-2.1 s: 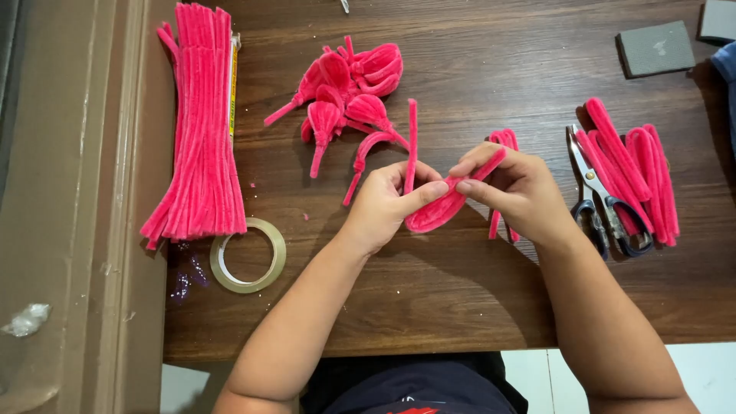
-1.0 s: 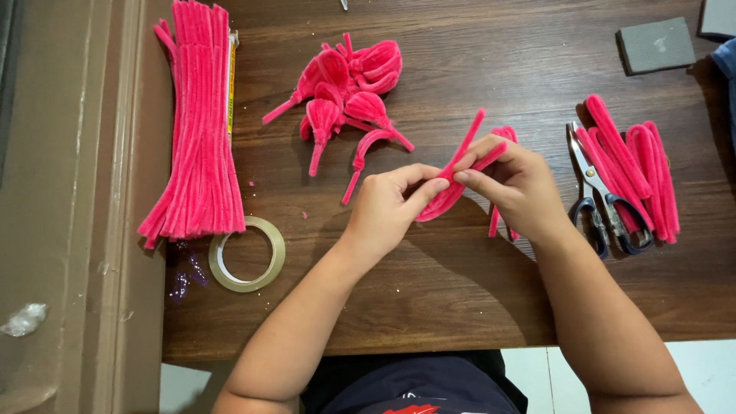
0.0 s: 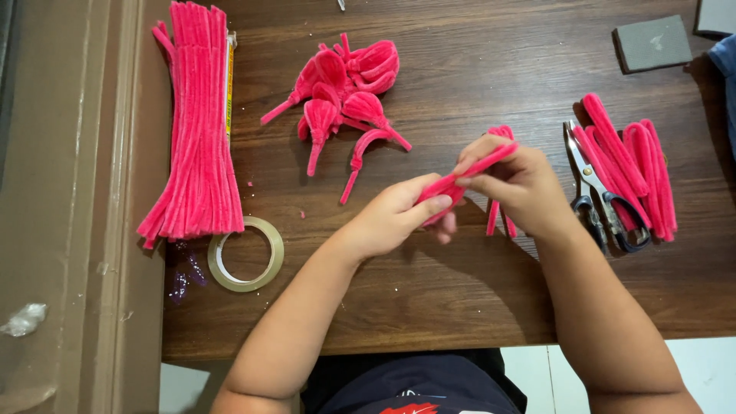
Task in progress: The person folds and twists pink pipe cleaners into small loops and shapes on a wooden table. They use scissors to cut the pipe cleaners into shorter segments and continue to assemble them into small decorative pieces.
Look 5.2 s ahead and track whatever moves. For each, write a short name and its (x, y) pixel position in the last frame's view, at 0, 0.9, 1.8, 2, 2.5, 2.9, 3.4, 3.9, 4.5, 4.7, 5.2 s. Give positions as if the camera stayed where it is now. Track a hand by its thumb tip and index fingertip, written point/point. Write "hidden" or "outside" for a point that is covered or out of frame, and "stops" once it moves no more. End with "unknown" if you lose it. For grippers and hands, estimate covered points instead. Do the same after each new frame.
pink pipe cleaner petal: (443, 195) (435, 219) (434, 219) (435, 214) (434, 224) (441, 214) (445, 202) (451, 219) (427, 173) (439, 174) (447, 176)
left hand: (450, 198)/(457, 209) (443, 197)/(455, 217) (444, 203)/(452, 222) (447, 204)/(446, 225) (450, 217)/(447, 242) (448, 200)/(455, 226) (447, 200)/(448, 228) (452, 216)/(452, 244) (427, 162)/(437, 185) (436, 172)/(446, 188) (435, 194)/(432, 191)
right hand: (459, 180)/(462, 173) (447, 199)/(447, 196) (445, 197)/(447, 195) (446, 194)/(446, 190) (451, 215)/(450, 205) (457, 197)/(457, 192) (454, 202)/(456, 195) (471, 205)/(460, 210) (445, 173)/(441, 166) (441, 183)/(437, 185) (444, 183)/(454, 182)

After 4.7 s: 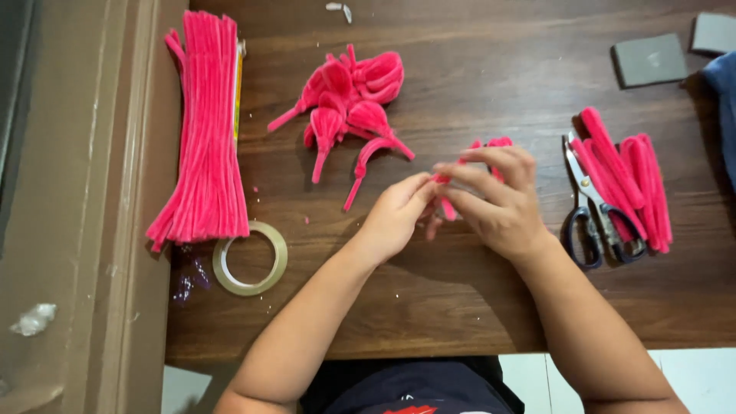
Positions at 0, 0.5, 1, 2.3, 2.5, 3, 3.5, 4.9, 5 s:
pink pipe cleaner petal: (442, 184) (449, 186) (441, 184) (427, 195) (448, 182) (428, 195) (439, 191) (439, 191) (446, 190)
left hand: (438, 182)/(448, 198) (436, 203)/(434, 199) (440, 201)/(434, 205) (438, 208)/(440, 202) (441, 196)/(438, 195) (442, 198)/(444, 201) (445, 199)/(443, 184) (436, 199)/(435, 190) (435, 195)/(437, 191)
right hand: (443, 192)/(439, 194) (446, 193)/(456, 192) (447, 193)/(451, 189) (444, 197)/(449, 192) (448, 188)/(449, 189) (446, 197)/(450, 193) (452, 187)/(454, 180) (447, 193)/(448, 186) (449, 194)/(447, 189)

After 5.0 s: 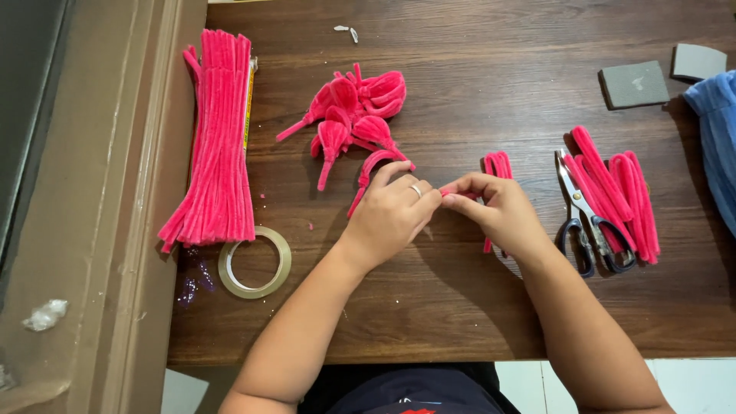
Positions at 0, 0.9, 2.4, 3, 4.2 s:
pink pipe cleaner petal: (444, 197) (443, 203) (475, 199) (464, 201) (460, 189)
left hand: (434, 201)/(435, 197) (435, 205)/(428, 206) (463, 214)/(457, 240) (459, 217)/(462, 236) (450, 204)/(452, 222)
right hand: (447, 201)/(445, 196) (444, 206)/(444, 201) (446, 200)/(430, 196) (470, 182)/(440, 167) (443, 201)/(425, 174)

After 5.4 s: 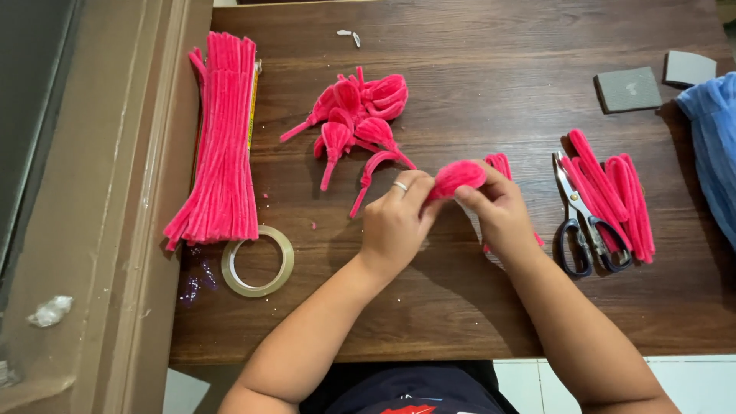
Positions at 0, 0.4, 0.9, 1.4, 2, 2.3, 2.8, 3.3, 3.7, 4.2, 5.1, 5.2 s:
pink pipe cleaner petal: (457, 179) (456, 175) (459, 178) (461, 180) (466, 190) (474, 206) (347, 137) (356, 141) stops
bunch of folded pink pipe cleaners: (609, 197) (609, 197) (609, 197) (609, 197) (609, 197) (609, 197) (609, 197) (609, 197) (609, 197) (608, 177) (569, 179) (544, 176)
folded pink pipe cleaner: (490, 202) (490, 202) (490, 202) (490, 202) (490, 202) (490, 202) (490, 202) (493, 195) (457, 215) (422, 203) (450, 219) (452, 225)
folded pink pipe cleaner: hidden hidden hidden hidden hidden hidden (501, 204) (496, 199) (460, 217) (420, 206) (449, 220) (451, 227)
folded pink pipe cleaner: hidden hidden hidden hidden hidden hidden (516, 206) (504, 209) (463, 223) (484, 202) (450, 224) (450, 224)
left hand: (442, 199)/(434, 190) (448, 195)/(447, 194) (454, 202)/(447, 200) (455, 200)/(455, 199) (459, 210)/(455, 201) (462, 216)/(458, 208) (367, 149)/(334, 119) (448, 206)/(445, 181) (459, 208)/(455, 193) (439, 187)/(428, 194) (427, 228)/(469, 200) (429, 229)/(463, 213)
right hand: (453, 188)/(451, 178) (460, 187)/(464, 198) (460, 191)/(464, 199) (457, 195)/(458, 201) (474, 187)/(465, 198) (487, 181)/(483, 201) (545, 141)/(542, 140) (487, 181)/(494, 174) (455, 193)/(457, 182) (601, 194)/(609, 200) (565, 209)/(565, 184) (556, 202)/(553, 191)

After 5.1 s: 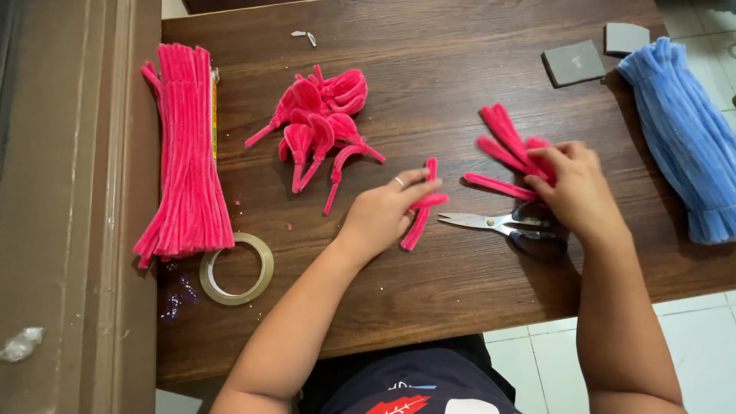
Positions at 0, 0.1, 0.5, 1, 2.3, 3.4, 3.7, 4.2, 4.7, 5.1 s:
scissors with dark handles: (506, 224) (506, 224) (506, 224) (506, 224) (517, 237) (460, 238) (460, 238) (458, 240) (461, 243) (466, 243)
bunch of folded pink pipe cleaners: (523, 149) (501, 149) (482, 127) stops
folded pink pipe cleaner: (421, 202) (424, 208) (423, 206) (421, 206) (366, 194) (414, 186) (419, 187) (429, 195) (441, 205) (447, 209)
folded pink pipe cleaner: (419, 204) (422, 210) (420, 208) (420, 207) (392, 209) stops
folded pink pipe cleaner: (506, 187) (506, 189) (506, 189) (482, 189) (445, 156) stops
left hand: (401, 215)/(438, 183) (403, 216)/(434, 196) (406, 218)/(416, 200) (412, 215)/(416, 199) (371, 157)/(388, 169) (420, 192)/(431, 190) (423, 196)/(430, 194) (432, 205)/(435, 204) (436, 219)/(443, 209) (443, 221)/(448, 229)
right hand: (530, 181)/(527, 157) (520, 175)/(516, 165) (523, 137)/(519, 112) (474, 171)/(474, 158) (545, 275)/(545, 268) (512, 299)/(439, 279) (513, 301)/(439, 280) (504, 309)/(442, 285) (487, 300)/(445, 289) (492, 281)/(451, 290)

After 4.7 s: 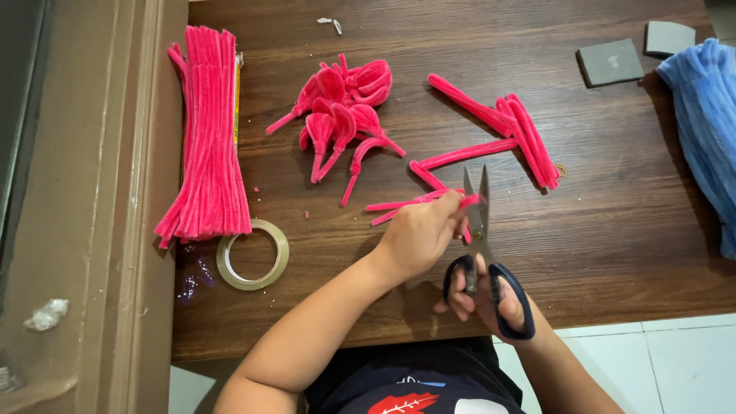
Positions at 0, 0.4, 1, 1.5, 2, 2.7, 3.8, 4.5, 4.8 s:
scissors with dark handles: (481, 244) (485, 244) (612, 228) (635, 234) (633, 237) (576, 250) (543, 250) (518, 255) (525, 263)
folded pink pipe cleaner: (463, 204) (470, 208) (450, 193) (437, 201) (391, 201) stops
folded pink pipe cleaner: (416, 205) (416, 205) (416, 205) (492, 199) (495, 207) stops
folded pink pipe cleaner: (446, 197) (446, 197) (446, 197) (504, 204) (513, 204) stops
folded pink pipe cleaner: (467, 153) (467, 153) (467, 153) (467, 153) (467, 153) (496, 129) (473, 214) (489, 236) (494, 245)
left hand: (455, 218)/(463, 207) (462, 220)/(467, 228) (450, 204)/(452, 192) (490, 206)/(480, 186) (437, 195)/(412, 168) (496, 148)/(500, 131) (465, 241)/(483, 223) (466, 264)/(492, 243) (462, 271)/(505, 253)
right hand: (506, 304)/(460, 289) (511, 285)/(466, 291) (644, 280)/(555, 270) (639, 280)/(571, 266) (635, 274)/(580, 266) (589, 295)/(532, 282) (583, 296)/(508, 300) (556, 301)/(491, 307) (571, 310)/(503, 319)

